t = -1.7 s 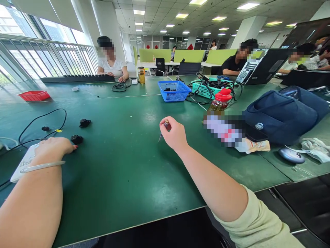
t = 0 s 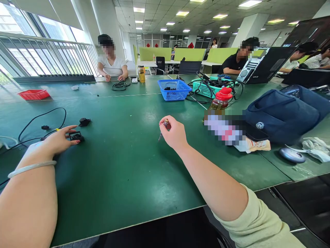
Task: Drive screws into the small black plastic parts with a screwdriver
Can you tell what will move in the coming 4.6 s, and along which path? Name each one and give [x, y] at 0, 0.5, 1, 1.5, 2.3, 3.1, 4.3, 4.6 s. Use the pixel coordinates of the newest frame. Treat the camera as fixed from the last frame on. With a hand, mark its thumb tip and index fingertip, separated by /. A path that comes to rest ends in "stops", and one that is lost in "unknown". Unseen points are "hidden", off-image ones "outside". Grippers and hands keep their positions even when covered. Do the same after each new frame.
small screwdriver: [164, 128] [164, 127] [164, 127] [158, 128] [163, 124] [155, 131] stops
small black plastic part: [76, 137] [76, 137] [107, 137] [139, 137] [155, 136] [151, 137] stops
right hand: [162, 125]/[161, 126] [162, 125]/[161, 126] [161, 124]/[160, 124] [156, 129]/[150, 117] [161, 121]/[158, 115] [154, 129]/[145, 126] [153, 132]/[144, 130] [155, 130]/[144, 125]

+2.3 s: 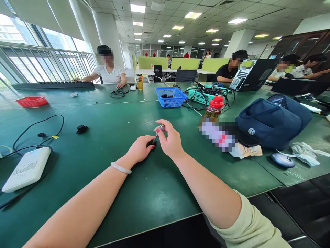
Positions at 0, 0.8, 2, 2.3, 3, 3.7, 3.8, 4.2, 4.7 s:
small screwdriver: [159, 132] [152, 138] [150, 139] [151, 137] [156, 133] [155, 134] stops
left hand: [152, 146]/[156, 143] [149, 144]/[153, 146] [148, 143]/[152, 142] [148, 144]/[153, 140] [149, 145]/[153, 136] stops
right hand: [158, 129]/[155, 123] [151, 137]/[143, 134] [150, 140]/[141, 138] [152, 138]/[142, 133] [158, 132]/[153, 126] [157, 133]/[151, 130] [157, 134]/[150, 132] stops

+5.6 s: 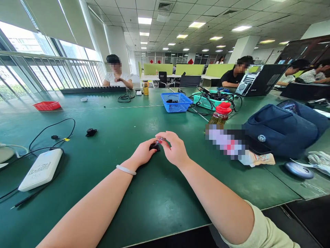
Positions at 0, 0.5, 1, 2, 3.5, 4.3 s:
small screwdriver: [160, 141] [160, 140] [160, 140] [160, 141] [165, 135] [165, 136]
right hand: [162, 139]/[155, 138] [160, 140]/[153, 138] [161, 140]/[152, 137] [157, 142]/[154, 139] [166, 135]/[165, 131] [165, 136]/[162, 130]

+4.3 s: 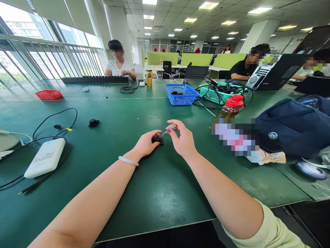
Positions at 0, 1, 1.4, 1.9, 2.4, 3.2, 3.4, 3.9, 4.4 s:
small screwdriver: [170, 130] [174, 133] [176, 133] [173, 135] [175, 135] [174, 135] [178, 134] stops
right hand: [170, 129]/[167, 123] [174, 124]/[181, 135] [174, 121]/[176, 133] [167, 127]/[172, 138] [170, 126]/[173, 138] [169, 127]/[166, 139] [181, 119]/[173, 136] [175, 124]/[174, 137] [179, 122]/[177, 134]

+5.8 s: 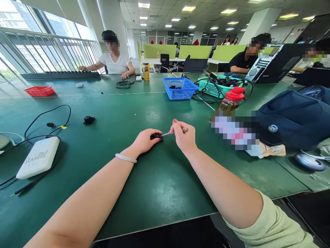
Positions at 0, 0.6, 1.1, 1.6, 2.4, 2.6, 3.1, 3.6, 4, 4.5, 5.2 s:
small screwdriver: [174, 132] [165, 141] [173, 132] [171, 133] [175, 131] [175, 131] [174, 131] [176, 130] [170, 134] [166, 139] [173, 129]
right hand: [173, 119]/[172, 135] [156, 134]/[168, 145] [172, 119]/[169, 135] [169, 120]/[168, 136] [175, 116]/[172, 133] [174, 117]/[171, 134] [172, 119]/[171, 135] [181, 118]/[175, 131] [166, 124]/[168, 138] [158, 134]/[168, 143] [171, 118]/[170, 132]

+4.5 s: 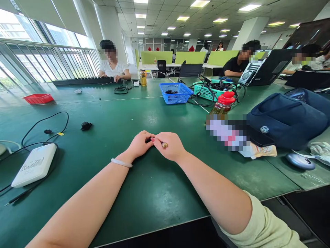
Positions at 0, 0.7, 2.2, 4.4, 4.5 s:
small screwdriver: [161, 143] [169, 134] [169, 131] [170, 133] [170, 133]
left hand: [155, 142]/[157, 141] [154, 142]/[157, 138] [152, 141]/[154, 130] stops
right hand: [154, 138]/[164, 147] [166, 123]/[166, 137] [169, 124]/[171, 130] stops

